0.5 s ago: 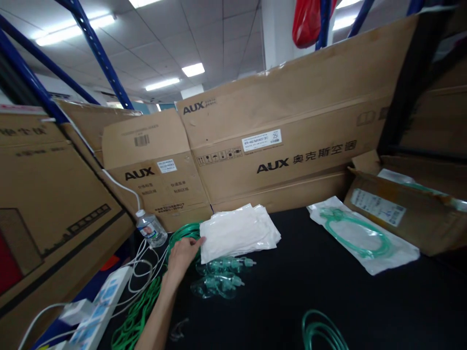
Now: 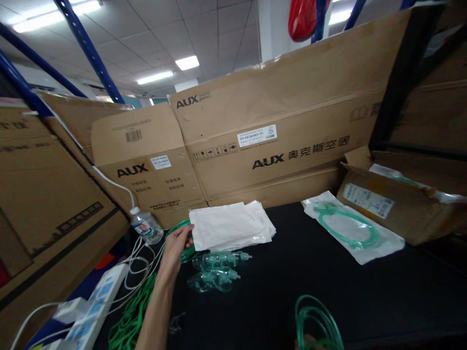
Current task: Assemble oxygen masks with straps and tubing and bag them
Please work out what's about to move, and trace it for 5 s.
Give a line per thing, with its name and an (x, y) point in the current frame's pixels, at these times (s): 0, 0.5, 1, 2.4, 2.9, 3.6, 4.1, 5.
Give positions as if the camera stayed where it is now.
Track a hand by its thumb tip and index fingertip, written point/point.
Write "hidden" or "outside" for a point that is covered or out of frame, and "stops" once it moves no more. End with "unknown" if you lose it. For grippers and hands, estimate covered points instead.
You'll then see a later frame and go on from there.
green oxygen mask with strap and coiled tubing: hidden outside outside outside outside outside (334, 331) (327, 308)
white and clear packaging bag: (228, 225) (274, 274) (288, 285) (287, 279) (293, 277) (323, 293) stops
left hand: (195, 221)/(195, 232) outside outside/(328, 328) (303, 332)/(312, 323) (313, 336)/(322, 331) outside (323, 328)/(333, 327) (333, 323)/(341, 324)

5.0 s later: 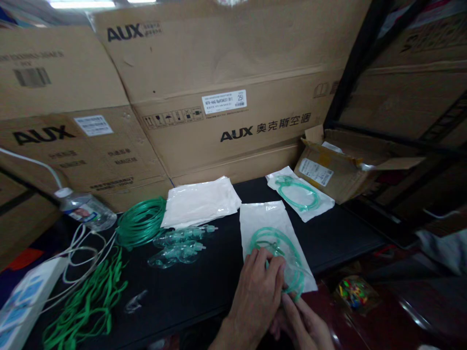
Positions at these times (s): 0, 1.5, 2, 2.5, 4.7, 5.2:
green oxygen mask with strap and coiled tubing: (277, 260) (291, 241) (236, 200) stops
white and clear packaging bag: (275, 249) (307, 264) (303, 194) stops
left hand: (280, 270)/(285, 269) (286, 289)/(268, 244) unknown
right hand: (282, 300)/(271, 291) (331, 268)/(317, 261) (347, 204)/(338, 207) (318, 229)/(323, 230) unknown

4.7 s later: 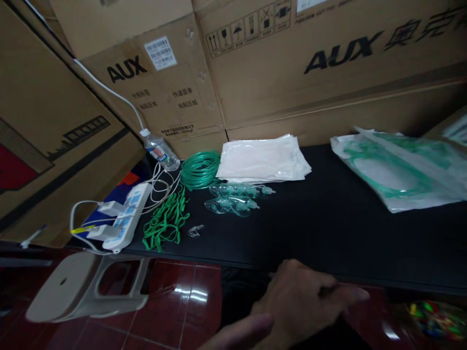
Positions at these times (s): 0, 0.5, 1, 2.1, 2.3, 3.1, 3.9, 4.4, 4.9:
clear green oxygen mask: hidden hidden hidden (290, 213) (287, 216) (280, 230) (277, 238) (277, 236) (279, 240)

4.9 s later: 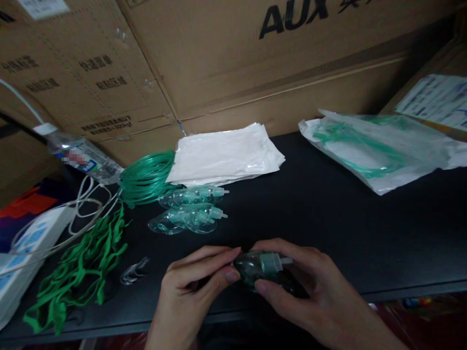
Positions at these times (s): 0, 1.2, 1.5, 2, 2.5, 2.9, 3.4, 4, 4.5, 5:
clear green oxygen mask: (256, 267) (257, 266) (259, 266) (259, 266) (260, 266) (259, 269) (261, 275) (245, 252) (231, 252) (232, 252)
small metal nose clip: (235, 264) (234, 266) (235, 266) (234, 267) (234, 267) (234, 267) (232, 257) (226, 252) stops
left hand: (238, 266)/(242, 252) (234, 265)/(241, 255) (234, 267)/(242, 259) (238, 273)/(242, 261) (238, 274)/(243, 258) (234, 268)/(240, 258) (231, 259)/(234, 272) (226, 248)/(225, 230) (225, 248)/(218, 233) (221, 245)/(222, 232)
right hand: (255, 283)/(242, 266) (251, 282)/(242, 259) (254, 281)/(247, 259) (257, 282)/(250, 267) (255, 285)/(250, 267) (260, 280)/(245, 257) (255, 299)/(245, 266) (242, 275)/(235, 232) (227, 270)/(221, 240) (234, 252)/(225, 251)

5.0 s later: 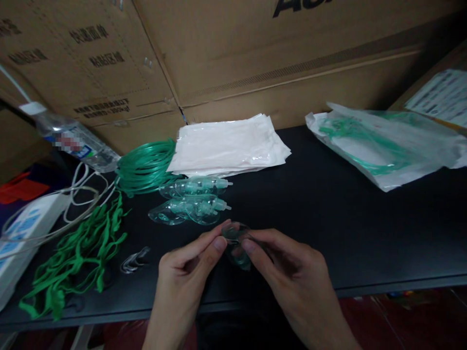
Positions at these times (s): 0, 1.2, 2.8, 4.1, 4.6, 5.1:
clear green oxygen mask: (237, 243) (235, 248) (277, 321) hidden hidden (275, 236)
small metal nose clip: (232, 240) (234, 245) (247, 293) hidden hidden hidden
left hand: (225, 236)/(227, 224) (226, 242)/(222, 233) (263, 321)/(245, 300) unknown
right hand: (240, 243)/(231, 242) (240, 252)/(228, 241) (248, 274)/(247, 284) unknown

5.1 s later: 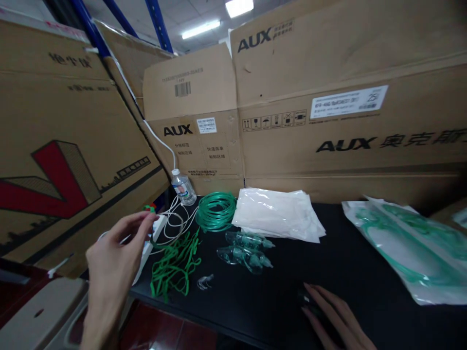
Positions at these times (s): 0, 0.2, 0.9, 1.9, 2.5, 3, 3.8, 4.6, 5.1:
clear green oxygen mask: (309, 302) (323, 304) (375, 321) (371, 327) (350, 312) (342, 315) (338, 316) (326, 317) (325, 320)
green elastic strap: (153, 216) (179, 214) (295, 302) (313, 281) (309, 282) (307, 280) (307, 281) (305, 282) (303, 285)
left hand: (157, 217)/(153, 216) (183, 208)/(174, 200) (267, 312)/(282, 310) (330, 304)/(335, 294) (344, 322)/(355, 320) (342, 318)/(356, 319) (327, 317)/(339, 325) (325, 337)/(340, 323) (321, 335)/(329, 327)
right hand: (311, 325)/(300, 300) (319, 312)/(316, 293) (401, 326)/(372, 320) (367, 343)/(363, 298) (357, 330)/(350, 293) (355, 328)/(340, 312) (344, 336)/(338, 312) (343, 335)/(337, 331) (346, 342)/(338, 337)

